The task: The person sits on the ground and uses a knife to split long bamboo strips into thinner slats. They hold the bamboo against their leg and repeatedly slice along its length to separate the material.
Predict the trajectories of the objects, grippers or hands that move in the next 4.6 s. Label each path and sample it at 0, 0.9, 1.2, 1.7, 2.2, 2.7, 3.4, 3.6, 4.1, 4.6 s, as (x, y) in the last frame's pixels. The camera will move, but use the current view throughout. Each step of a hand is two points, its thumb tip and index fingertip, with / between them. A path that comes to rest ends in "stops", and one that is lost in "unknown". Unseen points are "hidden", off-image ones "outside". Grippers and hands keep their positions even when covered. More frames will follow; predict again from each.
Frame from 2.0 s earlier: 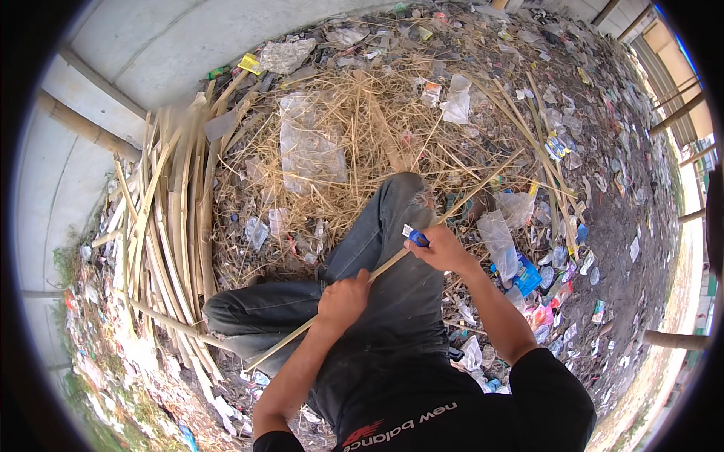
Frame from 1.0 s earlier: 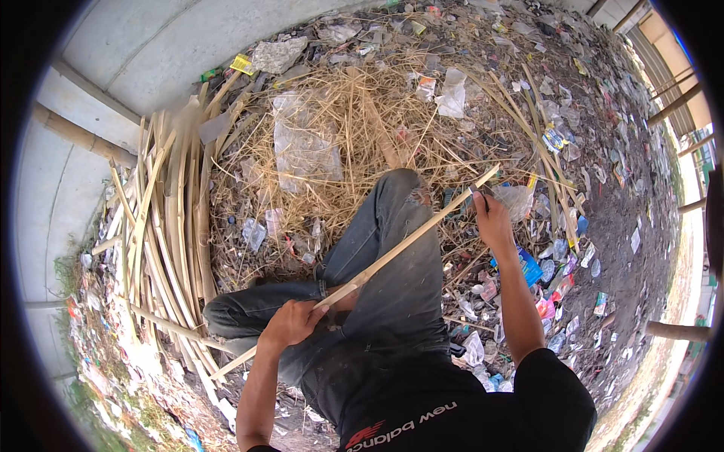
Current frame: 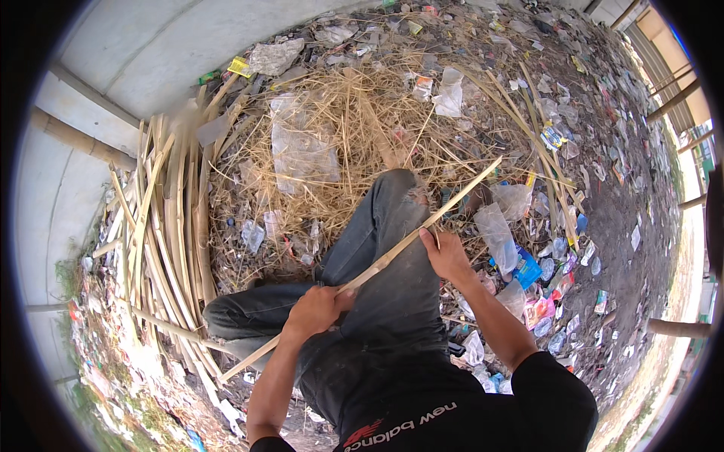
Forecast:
long bamboo strip: (369, 273) (387, 260) (386, 261) (379, 264) (378, 265) (377, 275) (361, 264) (362, 263) (385, 258) (381, 263)
blue-handled knife: (433, 234) (439, 249) (437, 251) (429, 232) (410, 253) (414, 259) (488, 168) (510, 176) (425, 251) (415, 254)
left hand: (351, 292)/(339, 301) (381, 275)/(360, 284) (377, 277)/(357, 287) (367, 284)/(348, 289) (366, 281)/(345, 287) (367, 288)/(347, 292) (336, 292)/(323, 303) (336, 291)/(323, 300) (373, 276)/(353, 279) (366, 286)/(345, 290)
right hand: (422, 231)/(425, 242) (417, 228)/(445, 249) (415, 231)/(439, 255) (420, 240)/(422, 226) (420, 249)/(422, 239) (413, 266)/(422, 258) (458, 169)/(469, 164) (486, 182)/(509, 173) (415, 253)/(431, 260) (408, 256)/(424, 262)

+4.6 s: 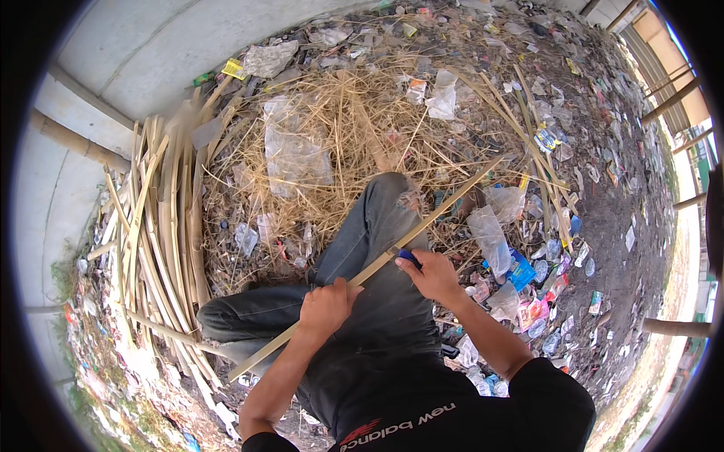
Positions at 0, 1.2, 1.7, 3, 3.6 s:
long bamboo strip: (374, 267) (312, 313) (313, 315) (316, 309) (376, 265)
blue-handled knife: (408, 258) (436, 241) (496, 211) (420, 238) (408, 246)
left hand: (360, 290)/(339, 294) (270, 349)/(260, 354) (274, 346)/(268, 356) (279, 336)/(266, 346) (358, 287)/(339, 300)
right hand: (401, 260)/(417, 266) (410, 250)/(422, 249) (472, 204)/(473, 215) (418, 230)/(422, 236) (399, 249)/(407, 250)

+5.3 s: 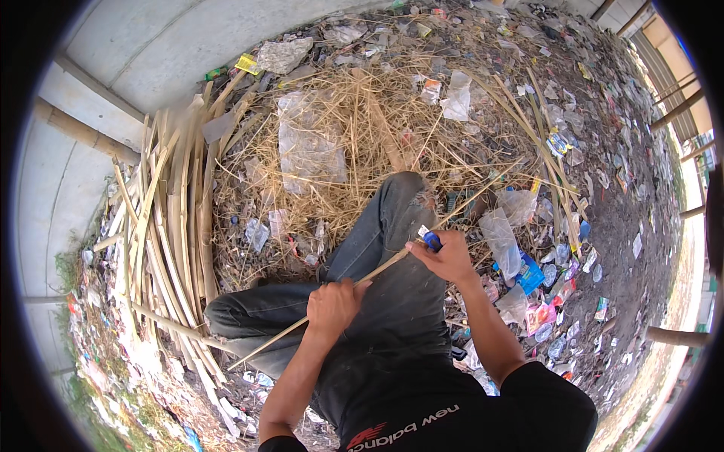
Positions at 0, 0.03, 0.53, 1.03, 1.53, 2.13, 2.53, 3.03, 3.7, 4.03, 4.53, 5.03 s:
long bamboo strip: (382, 267) (381, 268) (382, 268) (370, 274) (369, 275) (370, 277) (376, 272) (386, 263) (401, 251) (401, 251) (313, 281) (309, 311)
blue-handled knife: (432, 241) (431, 240) (421, 244) (485, 206) (459, 215) (441, 231) (440, 231) (441, 233) (441, 232) (449, 243) (353, 246) (310, 273)
left hand: (367, 284)/(345, 295) (367, 284)/(345, 295) (366, 285)/(344, 295) (345, 293)/(325, 302) (340, 293)/(321, 306) (346, 293)/(326, 309) (357, 286)/(339, 305) (372, 271)/(352, 289) (393, 256)/(372, 273) (389, 262)/(369, 278) (309, 319)/(302, 327) (306, 341)/(316, 349)
right hand: (413, 246)/(431, 257) (412, 245)/(432, 256) (405, 252)/(416, 256) (471, 205)/(475, 210) (452, 212)/(453, 221) (434, 229)/(438, 240) (431, 230)/(437, 242) (432, 231)/(437, 242) (431, 229)/(442, 250) (431, 225)/(449, 246) (329, 262)/(343, 261) (292, 284)/(316, 285)

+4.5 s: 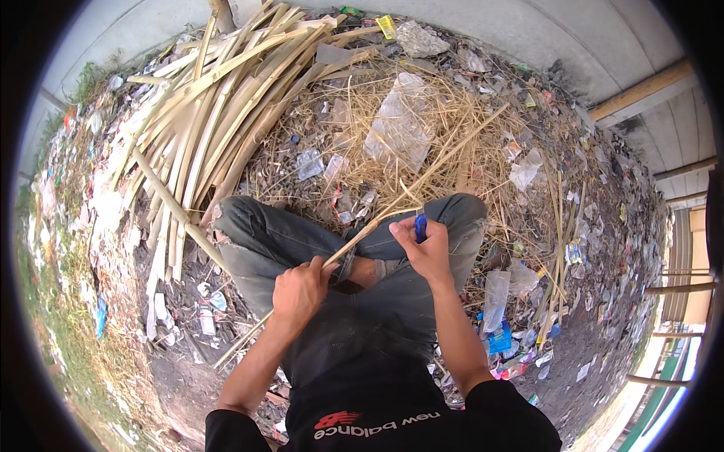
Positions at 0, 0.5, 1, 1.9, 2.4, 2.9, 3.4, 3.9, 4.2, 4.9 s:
long bamboo strip: (360, 235) (340, 259) (344, 258) (348, 228) (331, 247) (335, 248) (323, 255) (319, 230) (345, 221) (321, 242)
blue-handled knife: (421, 226) (376, 225) (452, 204) (378, 208) (385, 205) (388, 211) (397, 210) (474, 168) (363, 227) (480, 145)
left hand: (335, 266)/(318, 271) (320, 285)/(316, 298) (319, 284)/(314, 313) (344, 252)/(334, 240) (329, 266)/(318, 255) (322, 275)/(312, 262) (303, 287)/(294, 268) (298, 264)/(295, 252) (330, 246)/(329, 225) (288, 278)/(289, 260)
right hand: (393, 226)/(401, 233) (352, 225)/(370, 239) (462, 168)/(456, 184) (371, 216)/(377, 223) (379, 205)/(389, 211) (388, 206)/(396, 209) (401, 203)/(410, 203) (467, 165)/(461, 182) (360, 230)/(375, 226) (477, 140)/(473, 153)

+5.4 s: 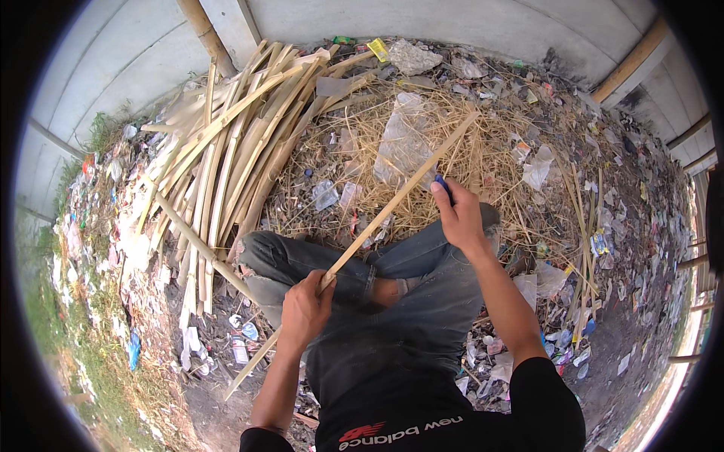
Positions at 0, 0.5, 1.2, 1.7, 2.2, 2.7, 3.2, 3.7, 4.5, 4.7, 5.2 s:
long bamboo strip: (342, 261) (343, 265) (349, 253) (333, 265) (336, 255) (337, 248) (335, 249) (339, 237) (348, 210) stops
blue-handled knife: (443, 188) (414, 203) (372, 253) (489, 159) (468, 156) (492, 138) (489, 122) (416, 172) (368, 201) (365, 200) (352, 225)
left hand: (332, 283)/(326, 278) (337, 280)/(330, 275) (340, 274)/(335, 259) (314, 297)/(312, 280) (315, 286)/(312, 268) (307, 284)/(306, 265) (303, 288)/(302, 269) (310, 277)/(307, 258) (335, 249)/(326, 235) (337, 243)/(327, 228) (339, 245)/(330, 235)
right hand: (436, 187)/(440, 200) (393, 218)/(405, 226) (364, 259)/(378, 256) (489, 154)/(481, 170) (461, 148)/(461, 164) (497, 131)/(487, 155) (487, 122)/(487, 148) (422, 160)/(427, 179) (372, 190)/(379, 204) (356, 204)/(365, 215) (346, 228)/(358, 242)

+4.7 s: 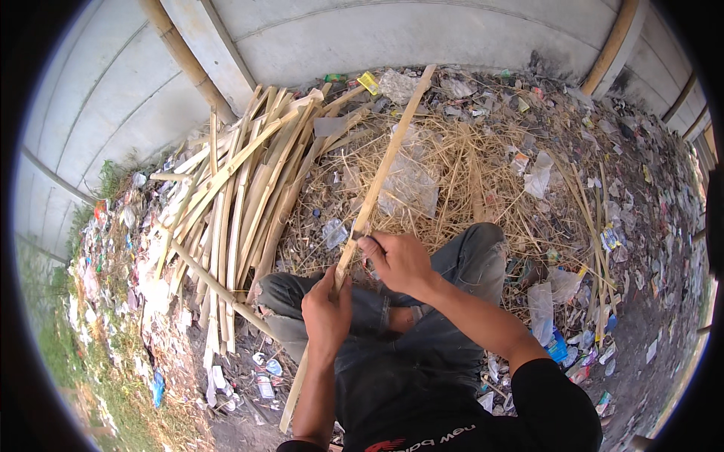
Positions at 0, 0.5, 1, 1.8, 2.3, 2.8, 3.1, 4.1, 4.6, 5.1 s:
long bamboo strip: (351, 245) (352, 250) (361, 254) (383, 269) (354, 269) stops
blue-handled knife: (366, 238) (357, 264) (377, 260) (392, 282) (377, 276) (368, 286) (373, 292) (381, 309) (362, 300) (367, 304)
left hand: (345, 281)/(334, 268) (348, 283)/(338, 274) (356, 287)/(343, 270) (371, 300)/(367, 294) (356, 291)/(348, 273) (360, 296)/(352, 267) (365, 300)/(357, 265) (364, 299)/(345, 273) (364, 304)/(346, 281) (364, 299)/(353, 276)
right hand: (358, 244)/(368, 252) (351, 267)/(365, 278) (358, 272)/(364, 265) (375, 296)/(391, 295) (379, 280)/(380, 275) (368, 292)/(374, 290) (370, 301)/(376, 295) (366, 296)/(383, 321) (364, 304)/(377, 324) (365, 297)/(378, 318)

